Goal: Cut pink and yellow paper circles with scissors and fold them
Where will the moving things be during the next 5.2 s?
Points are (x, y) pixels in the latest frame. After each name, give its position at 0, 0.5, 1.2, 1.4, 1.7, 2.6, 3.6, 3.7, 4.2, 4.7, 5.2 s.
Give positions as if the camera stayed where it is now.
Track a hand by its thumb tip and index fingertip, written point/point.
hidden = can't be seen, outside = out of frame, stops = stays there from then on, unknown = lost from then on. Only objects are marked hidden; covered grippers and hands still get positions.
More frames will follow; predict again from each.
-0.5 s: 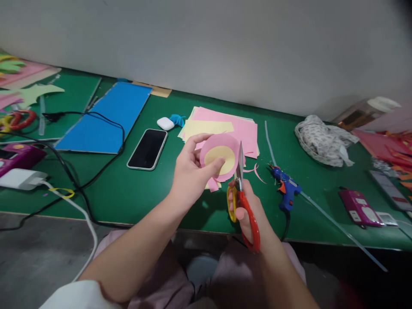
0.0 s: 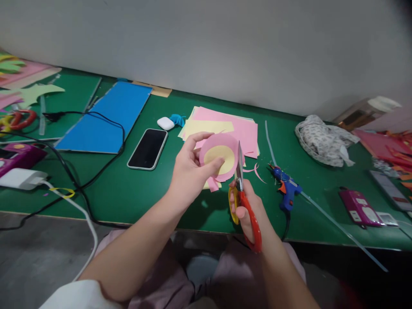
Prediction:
scissors with red and yellow handles: (240, 187) (240, 187) (240, 188) (240, 188) (241, 188) (241, 189) (246, 191) (246, 191) (249, 193) (268, 175) (262, 175)
pink and yellow paper circles: (220, 157) (216, 157) (214, 157) (213, 157) (213, 157) (211, 159) (211, 163) (211, 163) (210, 164) (232, 190) (235, 184)
left hand: (227, 160)/(214, 138) (222, 161)/(212, 135) (217, 161)/(212, 134) (217, 161)/(212, 134) (217, 161)/(210, 135) (214, 162)/(210, 136) (213, 166)/(214, 141) (214, 166)/(214, 142) (210, 166)/(213, 143) (230, 191)/(243, 165) (234, 184)/(238, 158)
right hand: (241, 214)/(229, 189) (239, 215)/(228, 190) (240, 217)/(230, 192) (240, 216)/(230, 192) (239, 217)/(231, 193) (238, 220)/(235, 199) (241, 221)/(242, 203) (241, 220)/(243, 203) (255, 231)/(246, 205) (246, 183)/(256, 173) (239, 185)/(250, 175)

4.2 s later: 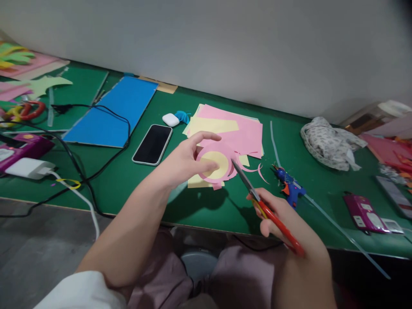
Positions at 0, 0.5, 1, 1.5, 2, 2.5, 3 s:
scissors with red and yellow handles: (253, 192) (274, 175) (267, 175) (270, 175) (270, 175) (276, 174) (238, 189)
pink and yellow paper circles: (216, 162) (236, 189) (239, 183) (241, 180) (240, 180) (236, 171) (209, 139)
left hand: (215, 164)/(219, 141) (235, 189)/(248, 165) (238, 183)/(243, 157) (242, 180)/(241, 159) (242, 179)/(241, 167) (236, 172)/(234, 157) (212, 140)/(195, 125)
right hand: (259, 230)/(249, 205) (250, 183)/(260, 173) (244, 184)/(255, 175) (246, 181)/(258, 173) (247, 180)/(258, 173) (256, 177)/(264, 172) (242, 225)/(226, 192)

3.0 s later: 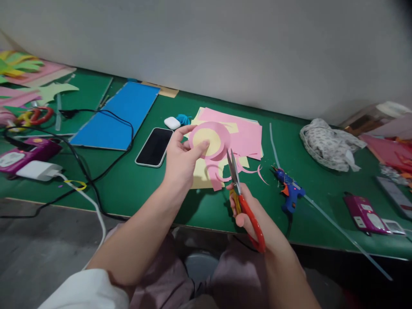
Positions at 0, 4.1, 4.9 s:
pink and yellow paper circles: (209, 142) (226, 156) (224, 155)
left hand: (212, 142)/(195, 128) (229, 159)/(218, 142) (226, 158)/(218, 140)

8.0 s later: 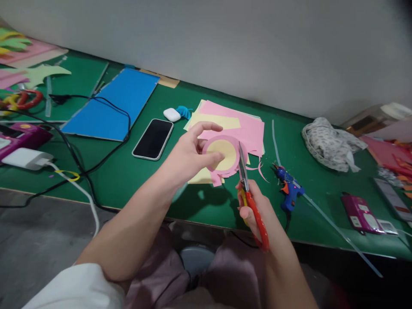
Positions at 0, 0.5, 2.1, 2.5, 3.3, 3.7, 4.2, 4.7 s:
pink and yellow paper circles: (221, 155) (220, 156) (222, 164) (222, 165) (222, 166) (221, 166) (219, 168) (220, 171)
left hand: (218, 158)/(222, 132) (218, 158)/(221, 133) (219, 166)/(227, 141) (219, 167)/(227, 142) (219, 167)/(227, 143) (218, 167)/(226, 143) (217, 169)/(227, 146) (216, 172)/(228, 151)
right hand: (241, 211)/(235, 190) (241, 213)/(235, 193) (247, 219)/(235, 188) (247, 220)/(235, 189) unknown

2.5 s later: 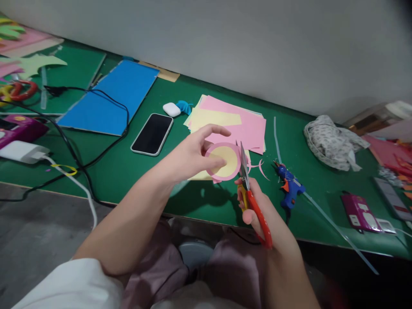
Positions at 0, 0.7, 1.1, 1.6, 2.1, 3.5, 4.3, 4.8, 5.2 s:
scissors with red and yellow handles: (247, 185) (247, 185) (247, 185) (247, 186) (249, 189) (250, 193) stops
pink and yellow paper circles: (223, 161) (222, 162) (221, 162) (220, 165) (220, 167) (221, 174) (223, 175) (221, 176) (220, 178)
left hand: (219, 163)/(228, 138) (220, 163)/(229, 138) (219, 163)/(228, 139) (218, 165)/(228, 142) (216, 168)/(229, 147) (219, 175)/(234, 153) (220, 176)/(235, 155) (218, 177)/(235, 156) (216, 179)/(235, 159)

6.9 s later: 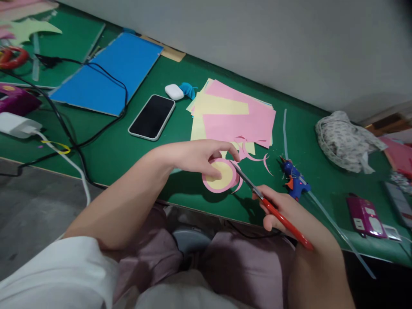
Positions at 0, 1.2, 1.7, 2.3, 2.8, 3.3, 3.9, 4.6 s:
scissors with red and yellow handles: (259, 195) (268, 154) (272, 154) (272, 155) (249, 162) stops
pink and yellow paper circles: (219, 175) (235, 153) (239, 152) (239, 152) (227, 126) (232, 130) stops
left hand: (217, 175)/(238, 164) (237, 153)/(239, 122) (243, 153)/(239, 132) (244, 153)/(239, 133) (234, 128)/(217, 100) (237, 131)/(222, 102) (236, 131)/(224, 104) (237, 131)/(223, 105)
right hand: (249, 219)/(255, 206) (242, 159)/(257, 151) (247, 156)/(261, 151) (246, 155)/(259, 151) (242, 183)/(235, 153) (240, 193)/(231, 158) (237, 189)/(231, 159) (235, 186)/(231, 157)

